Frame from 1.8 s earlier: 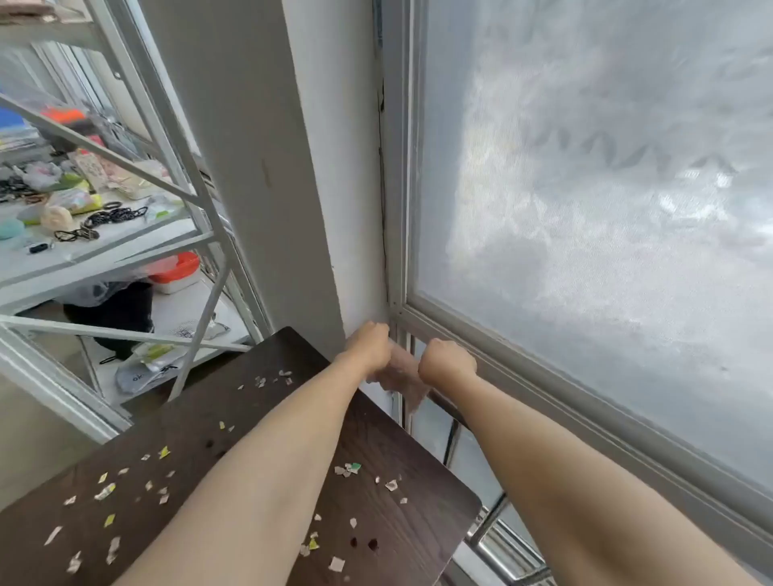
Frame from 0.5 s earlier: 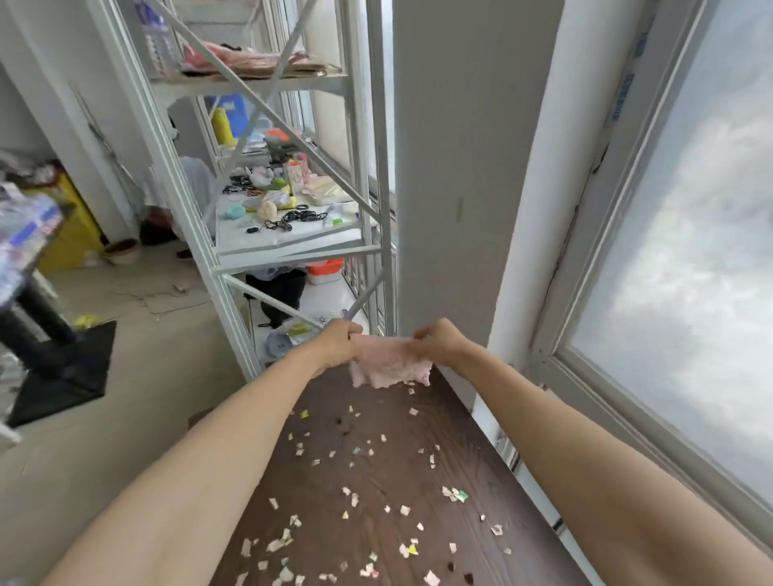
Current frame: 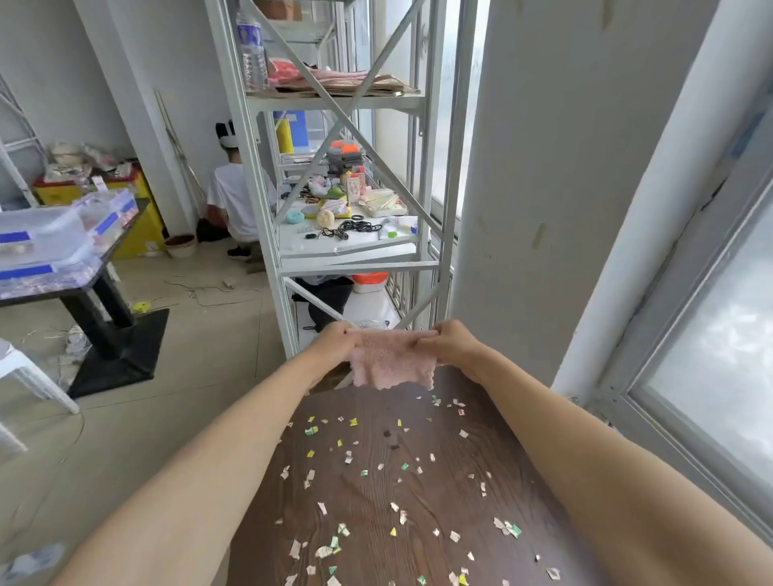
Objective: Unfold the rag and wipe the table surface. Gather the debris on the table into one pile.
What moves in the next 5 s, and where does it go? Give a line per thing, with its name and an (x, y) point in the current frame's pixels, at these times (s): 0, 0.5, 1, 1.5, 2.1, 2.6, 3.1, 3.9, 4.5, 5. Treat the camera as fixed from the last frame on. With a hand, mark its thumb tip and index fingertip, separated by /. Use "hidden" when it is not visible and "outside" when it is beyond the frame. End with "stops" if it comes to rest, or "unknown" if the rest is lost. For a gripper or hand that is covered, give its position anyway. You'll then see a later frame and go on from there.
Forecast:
pink rag: (393, 358) (385, 372) (394, 382) (406, 427) (465, 388) (462, 405) (435, 390) (383, 418) (342, 448) (358, 402)
paper scraps: (386, 501) (386, 501) (386, 501) (386, 501) (386, 501) (386, 501) (397, 490) (370, 514) (336, 545) (335, 537)
left hand: (359, 338)/(361, 346) (383, 363)/(369, 344) (379, 390)/(384, 369) (409, 445)/(402, 417) (371, 418)/(371, 402) (386, 409)/(392, 391) (385, 407)/(393, 392) (337, 413)/(344, 396) (261, 471)/(254, 455) (258, 479)/(256, 457)
right hand: (418, 344)/(426, 351) (393, 348)/(398, 351) (401, 377)/(396, 384) (410, 418)/(407, 426) (465, 388)/(468, 398) (472, 420)/(469, 405) (448, 401)/(441, 392) (396, 420)/(387, 416) (358, 458)/(342, 443) (370, 406)/(365, 402)

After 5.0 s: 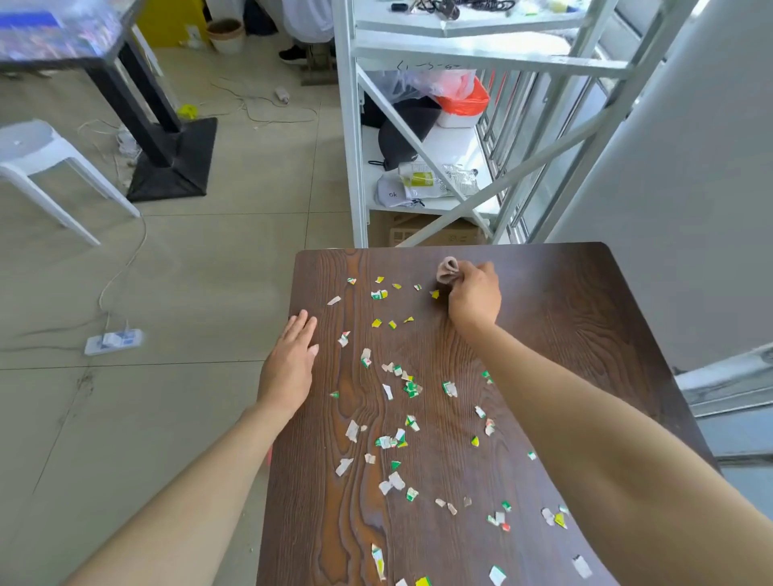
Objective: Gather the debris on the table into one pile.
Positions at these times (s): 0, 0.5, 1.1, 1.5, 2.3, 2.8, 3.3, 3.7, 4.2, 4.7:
pink rag: (448, 273) (361, 367) (372, 263) (331, 353) (403, 360) (455, 355) (467, 358) (421, 443) (509, 407) (648, 385)
paper scraps: (399, 423) (399, 437) (399, 422) (395, 430) (406, 438) (403, 454) (395, 454) (395, 456) (390, 452) (384, 451)
left hand: (312, 341)/(311, 314) (310, 341)/(308, 312) (307, 349)/(305, 316) (307, 351)/(304, 318) (306, 351)/(305, 318) (341, 347)/(342, 315) (394, 345)/(403, 315) (393, 347)/(403, 318) (406, 355)/(405, 320) (467, 366)/(471, 333)
right hand: (466, 282)/(457, 275) (374, 356)/(363, 355) (379, 266)/(378, 269) (341, 341)/(344, 349) (418, 363)/(416, 364) (474, 358)/(472, 364) (481, 366)/(472, 353) (441, 435)/(426, 431) (530, 420)/(517, 406) (668, 394)/(653, 384)

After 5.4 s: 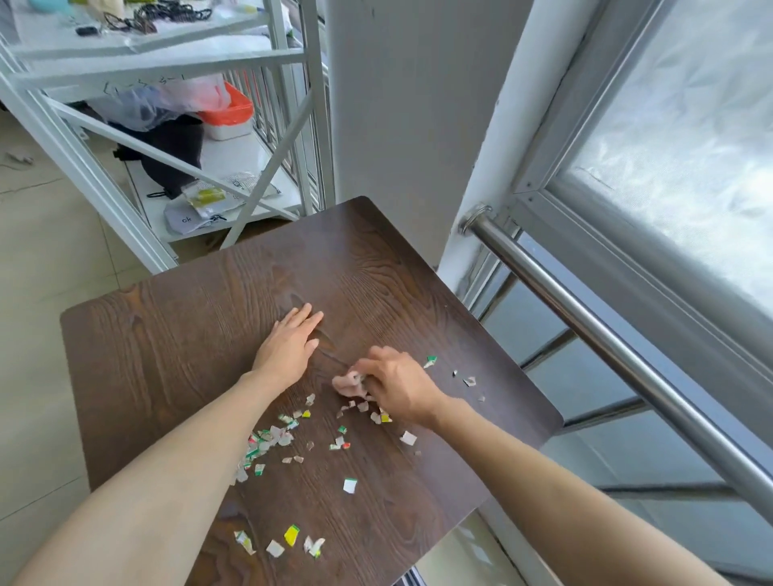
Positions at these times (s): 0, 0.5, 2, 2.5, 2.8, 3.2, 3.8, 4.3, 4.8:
pink rag: (351, 384) (400, 370) (379, 368) (347, 376) (314, 404) (404, 433) (276, 436) (334, 485) (263, 494)
paper scraps: (275, 440) (277, 439) (263, 449) (261, 446) (260, 449) (262, 450) (247, 455) (216, 467) (214, 467)
left hand: (314, 335)/(317, 308) (319, 339)/(319, 312) (283, 354)/(300, 336) (214, 379)/(236, 354) (218, 382)/(235, 357) (165, 444)/(180, 411) (162, 477)/(171, 434) (154, 480)/(166, 440) (118, 455)/(134, 415)
right hand: (372, 377)/(358, 377) (415, 379)/(406, 371) (393, 372)/(383, 378) (358, 387)/(347, 382) (324, 397)/(312, 400) (418, 445)/(417, 448) (290, 462)/(283, 434) (350, 500)/(338, 490) (267, 508)/(283, 474)

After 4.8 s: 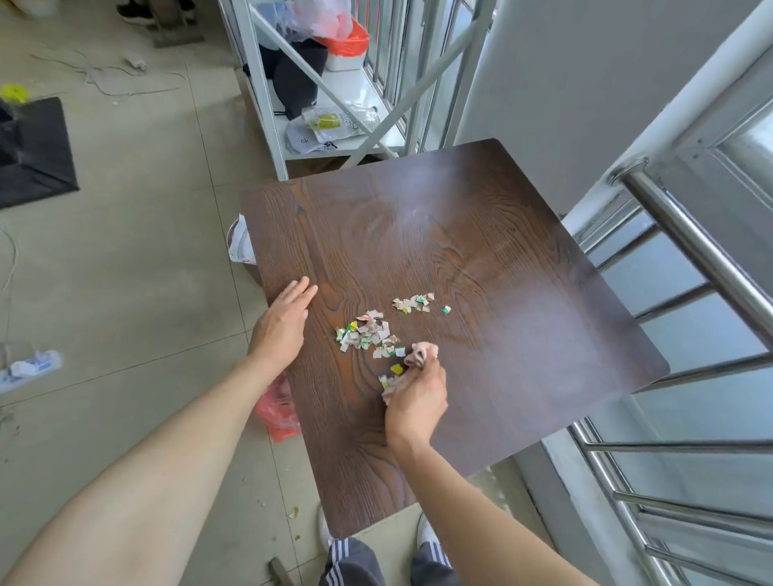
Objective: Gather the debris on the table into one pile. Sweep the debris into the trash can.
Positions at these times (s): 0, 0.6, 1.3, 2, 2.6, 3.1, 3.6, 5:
pink rag: (417, 359) (366, 280) (381, 273) (397, 290) (315, 257) (292, 263) (354, 281) (239, 294)
paper scraps: (372, 333) (336, 298) (334, 297) (336, 294) (311, 296) (314, 301) (315, 307) (284, 388)
left hand: (299, 307)/(310, 280) (300, 309)/(312, 282) (300, 311)/(297, 282) (336, 386)/(331, 353) (337, 388)/(329, 353) (336, 381)/(330, 346) (329, 384)/(336, 351) (326, 374)/(335, 342)
right hand: (423, 368)/(432, 349) (378, 288)/(371, 286) (390, 287)/(387, 278) (406, 305)/(405, 293) (331, 259)/(322, 264) (310, 267)/(293, 261) (365, 284)/(358, 281) (260, 296)/(247, 298)

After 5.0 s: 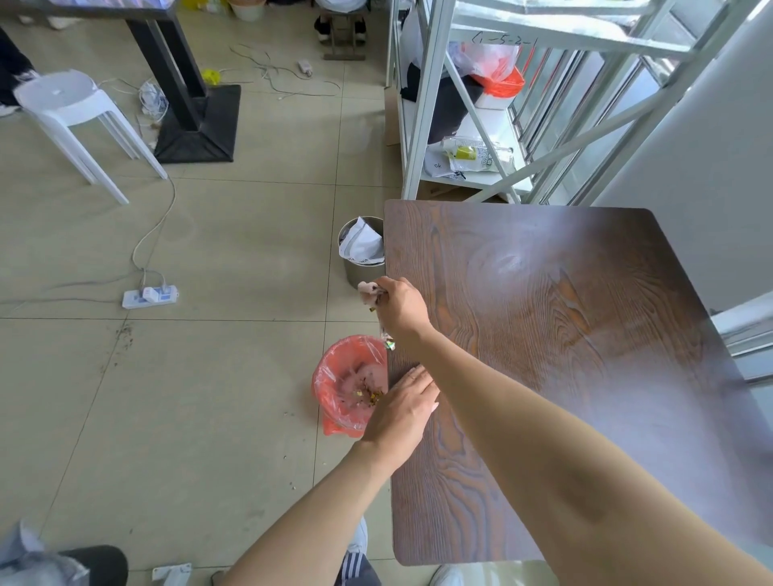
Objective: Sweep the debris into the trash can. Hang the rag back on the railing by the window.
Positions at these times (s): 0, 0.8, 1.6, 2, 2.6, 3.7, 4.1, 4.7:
pink rag: (371, 295) (347, 316) (359, 317) (391, 319) (414, 337) outside outside outside
left hand: (428, 396)/(445, 368) (423, 417)/(436, 382) unknown
right hand: (388, 303)/(375, 300) (365, 327)/(350, 319) (367, 307)/(371, 308) (407, 310)/(403, 323) (408, 304)/(418, 332) outside outside outside

